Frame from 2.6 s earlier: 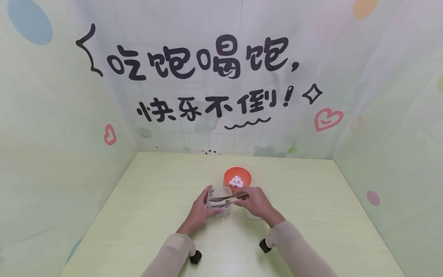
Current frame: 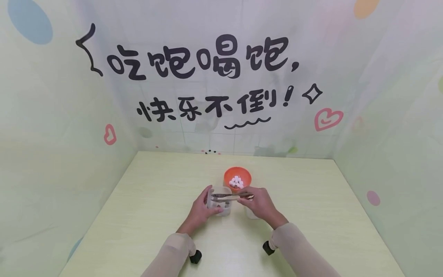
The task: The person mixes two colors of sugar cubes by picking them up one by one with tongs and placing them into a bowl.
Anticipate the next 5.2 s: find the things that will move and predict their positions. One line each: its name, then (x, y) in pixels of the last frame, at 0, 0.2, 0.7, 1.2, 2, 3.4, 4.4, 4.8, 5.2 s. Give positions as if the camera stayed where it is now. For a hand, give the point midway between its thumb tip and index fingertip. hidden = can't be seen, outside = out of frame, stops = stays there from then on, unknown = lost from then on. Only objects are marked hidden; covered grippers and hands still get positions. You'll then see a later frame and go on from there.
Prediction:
metal tongs: (232, 197) (234, 193) (243, 185) (249, 183) (248, 183) (232, 199) stops
brown sugar cube: (215, 198) (216, 192) (226, 181) (233, 179) (232, 179) hidden hidden hidden hidden
right hand: (231, 198) (234, 194) (243, 188) (249, 186) (248, 186) (231, 199) (229, 197) stops

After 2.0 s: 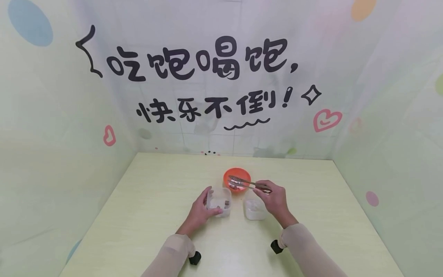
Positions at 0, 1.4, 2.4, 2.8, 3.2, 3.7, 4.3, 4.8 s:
metal tongs: (248, 184) (232, 200) stops
right hand: (248, 187) (231, 200) (229, 198) stops

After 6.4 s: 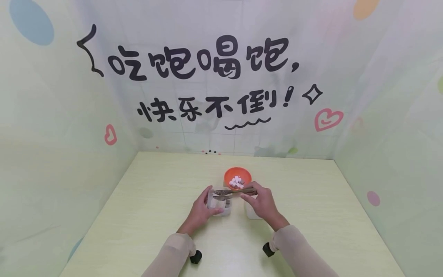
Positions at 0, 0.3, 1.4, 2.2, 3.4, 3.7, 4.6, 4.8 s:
metal tongs: (234, 192) (238, 188) (250, 182) (242, 184) (232, 197) (231, 198) (233, 196) (235, 193)
right hand: (235, 193) (239, 188) (251, 181) (245, 184) (232, 196) (230, 198) (233, 195) (235, 193)

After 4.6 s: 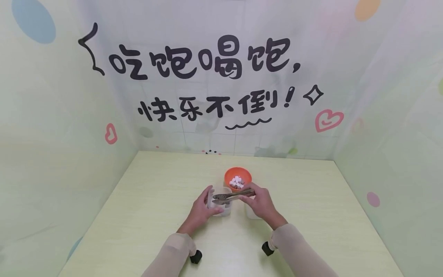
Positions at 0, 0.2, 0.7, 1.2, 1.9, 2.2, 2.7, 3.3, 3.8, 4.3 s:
metal tongs: (233, 196) (235, 193) (239, 187) (243, 183) (250, 181) (252, 181) (246, 181) (240, 187) (237, 193) (234, 195)
brown sugar cube: (216, 199) (217, 195) (218, 188) (222, 181) hidden hidden hidden hidden hidden hidden
right hand: (233, 195) (235, 193) (240, 186) (245, 183) (252, 181) (254, 181) (249, 182) (242, 186) (237, 189) (232, 193)

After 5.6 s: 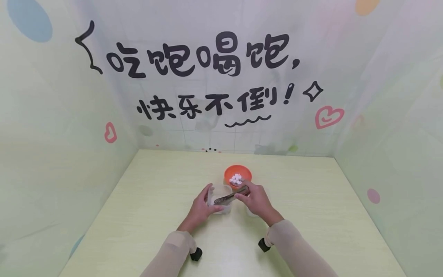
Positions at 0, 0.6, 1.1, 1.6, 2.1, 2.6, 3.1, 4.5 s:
metal tongs: (232, 195) (233, 192) (236, 189) (237, 187) (232, 191) (231, 192) (231, 192) (235, 189)
right hand: (230, 194) (233, 189) (237, 185) (238, 184) (232, 190) (229, 192) (229, 191) (236, 186)

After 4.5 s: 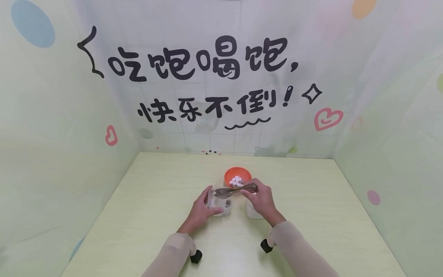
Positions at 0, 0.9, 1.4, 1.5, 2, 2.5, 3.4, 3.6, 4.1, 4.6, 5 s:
metal tongs: (235, 191) (248, 183) (254, 179) (255, 179) (256, 179) (249, 182) (236, 193) stops
brown sugar cube: (217, 194) (227, 184) (231, 184) (232, 184) (235, 183) stops
right hand: (236, 188) (250, 182) (256, 179) (256, 179) (258, 179) (252, 181) (236, 189) (235, 189) (234, 189) stops

